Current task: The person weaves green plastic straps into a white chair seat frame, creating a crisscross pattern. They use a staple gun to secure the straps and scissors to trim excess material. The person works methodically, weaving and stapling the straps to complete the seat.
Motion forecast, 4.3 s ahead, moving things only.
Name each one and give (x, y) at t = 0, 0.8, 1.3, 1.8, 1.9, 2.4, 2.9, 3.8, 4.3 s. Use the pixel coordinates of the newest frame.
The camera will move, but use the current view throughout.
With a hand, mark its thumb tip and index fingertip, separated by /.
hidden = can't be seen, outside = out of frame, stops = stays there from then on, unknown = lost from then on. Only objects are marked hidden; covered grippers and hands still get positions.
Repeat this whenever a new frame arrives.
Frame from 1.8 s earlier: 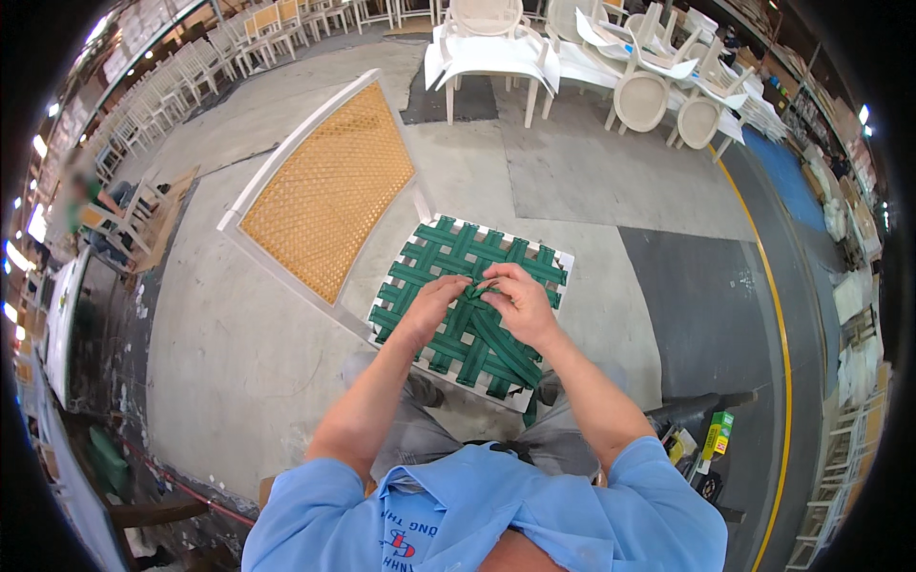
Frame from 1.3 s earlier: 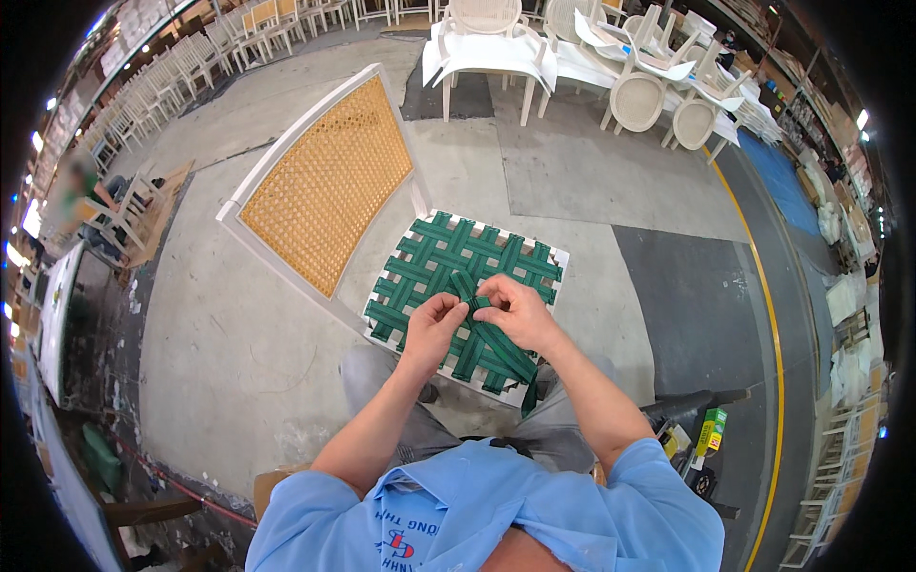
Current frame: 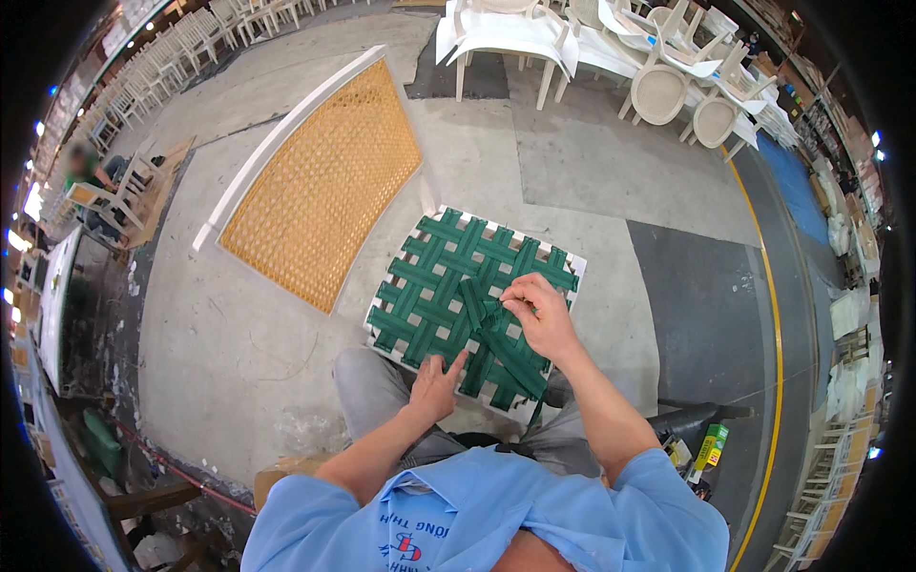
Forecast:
green webbing strap: (495, 335) (494, 334) (474, 303) (475, 304) (475, 304) (468, 324) (460, 326) (487, 307) (492, 310)
yellow pneumatic staple gun: (676, 455) (676, 455) (676, 455) (676, 455) (676, 455) (676, 455) (667, 464) (468, 223) (467, 227)
left hand: (454, 398)/(463, 354) (480, 313)/(480, 306) (428, 250)/(424, 240) (445, 249)/(439, 226) (446, 249)/(439, 226) (440, 249)/(434, 228) (439, 249)/(434, 228) (447, 247)/(439, 226) (448, 248)/(441, 227)
right hand: (508, 304)/(506, 298) (481, 291)/(480, 288) (450, 229)/(451, 230) (444, 221)/(445, 221) (443, 221)/(446, 219) (638, 306)/(635, 307) (655, 461)/(668, 463) (441, 204)/(449, 209) (437, 211)/(446, 215)

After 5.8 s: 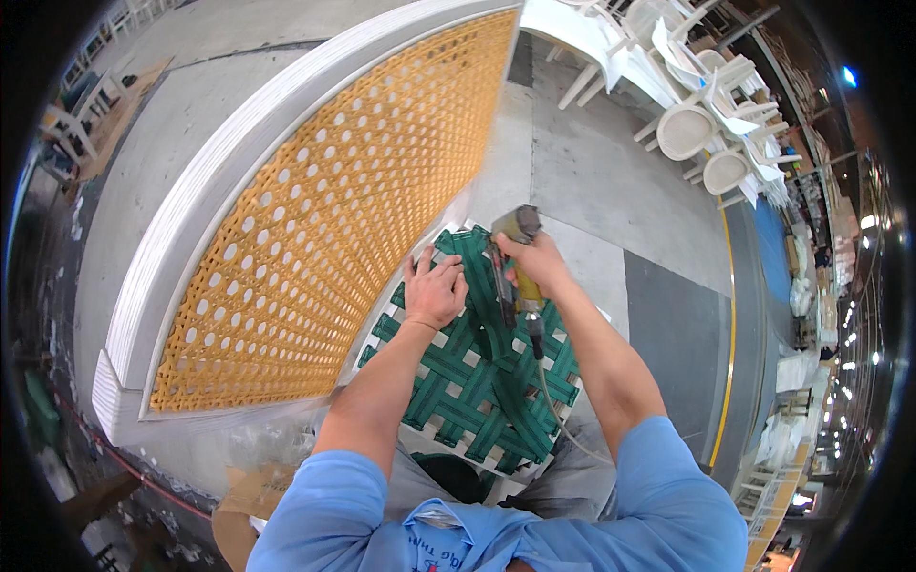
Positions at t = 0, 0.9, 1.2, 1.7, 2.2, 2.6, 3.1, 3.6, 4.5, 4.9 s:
white chair with cane back and woven seat: (444, 343) (444, 343) (436, 317) (430, 307) (437, 320) (451, 340) (437, 327) (437, 306) (440, 314) (446, 315)
green webbing strap: (498, 350) (497, 381) (497, 381) (497, 376) (519, 452) (527, 461) (510, 431) (498, 416) (497, 434) (491, 422)
yellow pneumatic staple gun: (518, 260) (641, 513) (644, 535) stops
left hand: (459, 274)/(461, 268) (486, 451)/(484, 461) (489, 448)/(469, 447) (479, 432)/(479, 432) (471, 437)/(471, 427) (515, 451)/(525, 455) (530, 469)/(534, 470) (464, 414)/(439, 413) (456, 414)/(434, 413) (498, 464)/(481, 468)
right hand: (500, 237)/(506, 244) (656, 496)/(644, 495) (664, 493)/(665, 495) (512, 430)/(528, 417) (536, 517)/(531, 523) (542, 545)/(537, 547) (522, 406)/(502, 422) (506, 434)/(502, 447) (508, 479)/(503, 485) (498, 464)/(496, 460)

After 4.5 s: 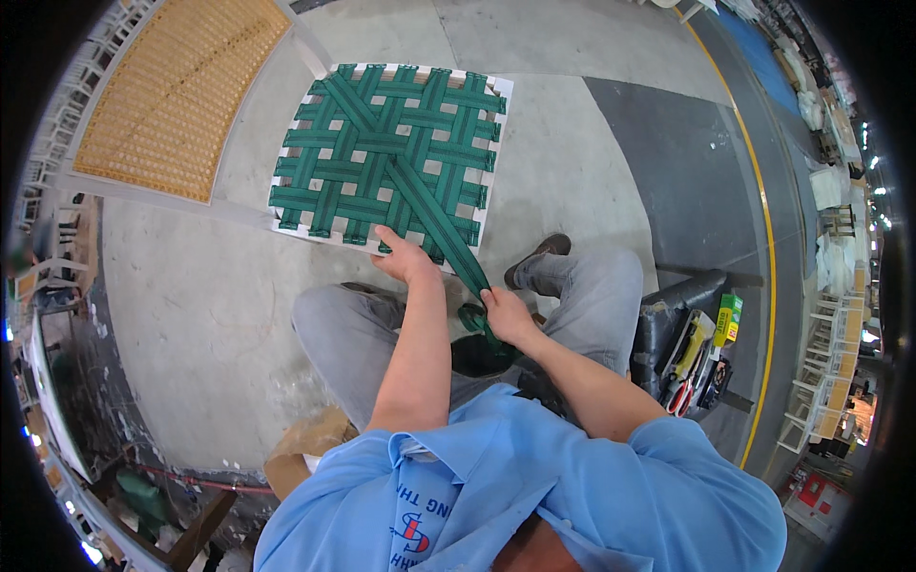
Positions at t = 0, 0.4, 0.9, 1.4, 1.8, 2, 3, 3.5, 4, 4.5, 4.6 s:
green webbing strap: (447, 240) (445, 236) (445, 238) (442, 254) (458, 247) (459, 245) (464, 235) (463, 231) (438, 251) stops
yellow pneumatic staple gun: (691, 343) (691, 343) (691, 343) (695, 339) (713, 325) (704, 299) (489, 258) (488, 262) (518, 262) (496, 255) (493, 255)
left hand: (378, 225)/(375, 245) (458, 271)/(454, 290) (478, 268)/(461, 291) (475, 267)/(455, 287) (481, 271)/(464, 289) (483, 270)/(467, 289) (490, 274)/(480, 285) (488, 273)/(480, 281) (434, 227)/(443, 236) (431, 204)/(445, 215) (429, 203)/(443, 212)
right hand: (483, 288)/(487, 303) (471, 279)/(473, 279) (477, 284)/(475, 280) (688, 339)/(695, 348) (703, 323)/(711, 313) (693, 283)/(696, 276) (469, 248)/(486, 252) (468, 247)/(482, 252) (495, 246)/(504, 251) (472, 246)/(485, 245) (468, 246)/(484, 248)

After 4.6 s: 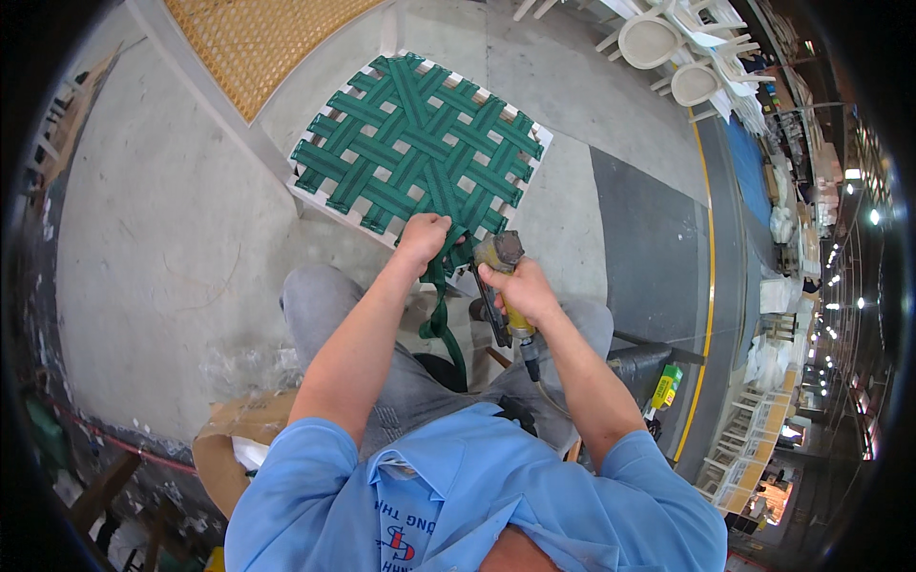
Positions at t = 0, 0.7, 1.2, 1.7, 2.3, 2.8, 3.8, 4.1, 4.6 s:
green webbing strap: (442, 257) (438, 256) (441, 262) (428, 262) (434, 262) (425, 261) (485, 328) (441, 309) (442, 309)
yellow pneumatic staple gun: (504, 283) (507, 285) (670, 401) (634, 405) stops
red and white handled scissors: (610, 442) (610, 442) (610, 442) (599, 440) (619, 446) (513, 286) (587, 288) (610, 438) hidden
left hand: (450, 216)/(458, 228) (445, 218)/(454, 227) (446, 269)/(434, 254) (439, 274)/(423, 250) (442, 270)/(430, 268) (438, 227)/(444, 239) (483, 323)/(485, 317) (448, 291)/(451, 283) (412, 279)/(417, 271)
right hand: (480, 268)/(489, 273) (485, 269)/(491, 274) (671, 375)/(662, 380) (616, 417)/(611, 419) (613, 452)/(623, 437) (515, 307)/(522, 276) (564, 294)/(576, 273) (611, 433)/(625, 431) (632, 336)/(637, 330)

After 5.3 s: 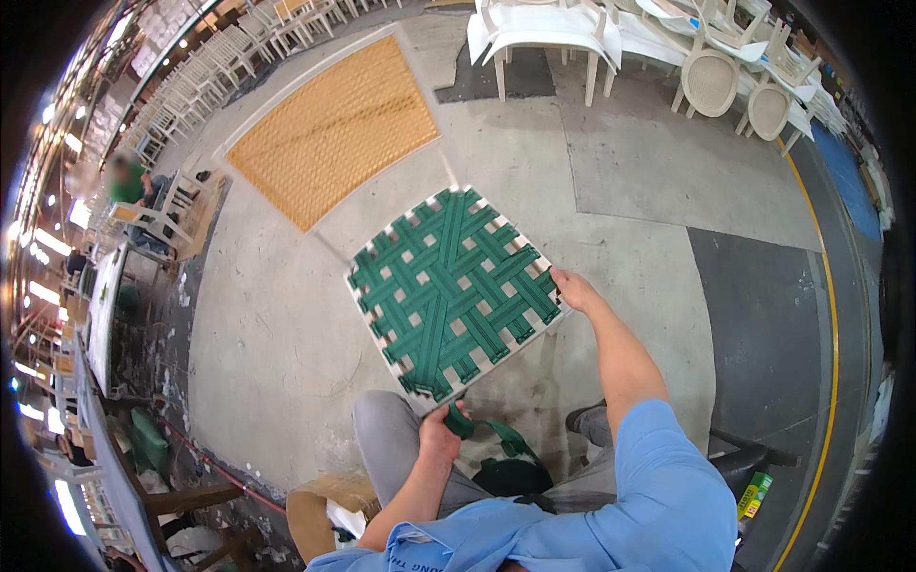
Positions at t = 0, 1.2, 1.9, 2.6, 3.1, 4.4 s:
white chair with cane back and woven seat: (426, 257) (512, 300) stops
green webbing strap: (467, 425) (499, 434) (534, 397) (526, 403) (544, 401) (536, 378)
left hand: (444, 404)/(451, 397) (499, 444)/(510, 409) (508, 329)/(510, 316) (492, 318)/(488, 322) (486, 320)/(481, 332) (444, 287)/(456, 291)
right hand: (549, 266)/(553, 278) (562, 413)/(566, 403) (550, 438)/(553, 430) (506, 336)/(488, 342) (521, 317)/(486, 330) (562, 436)/(591, 423)

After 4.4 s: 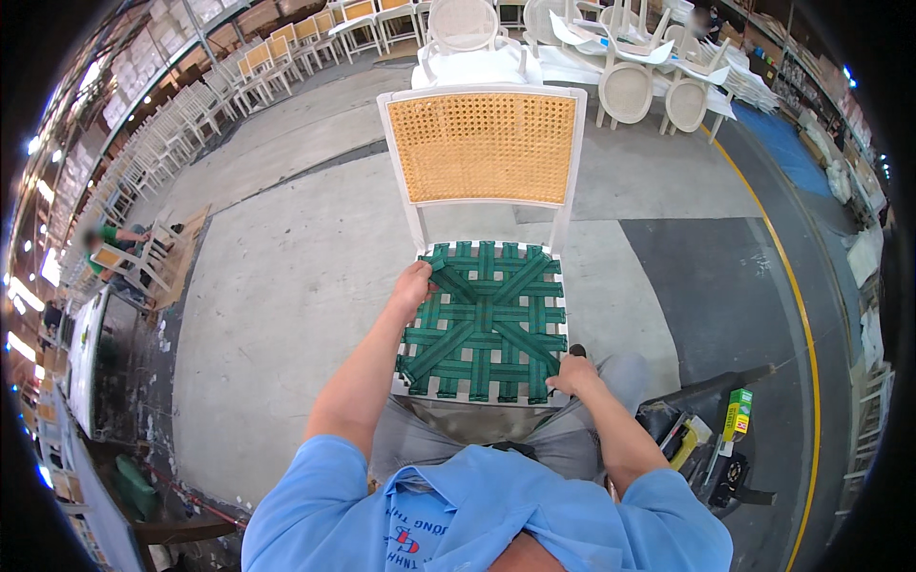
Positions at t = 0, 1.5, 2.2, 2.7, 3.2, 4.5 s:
green webbing strap: (512, 332) (494, 323) (480, 310) (470, 300) (491, 319) (492, 323)
yellow pneumatic staple gun: (687, 440) hidden hidden hidden hidden (513, 239)
left hand: (431, 267)/(440, 271) (440, 288)/(435, 282) (420, 280)/(416, 274) (439, 276)/(432, 261) stops
right hand: (546, 383)/(567, 371) (454, 277)/(452, 272) (444, 262)/(447, 263) (434, 255)/(437, 255) (519, 260)/(517, 260) (502, 242)/(507, 234)

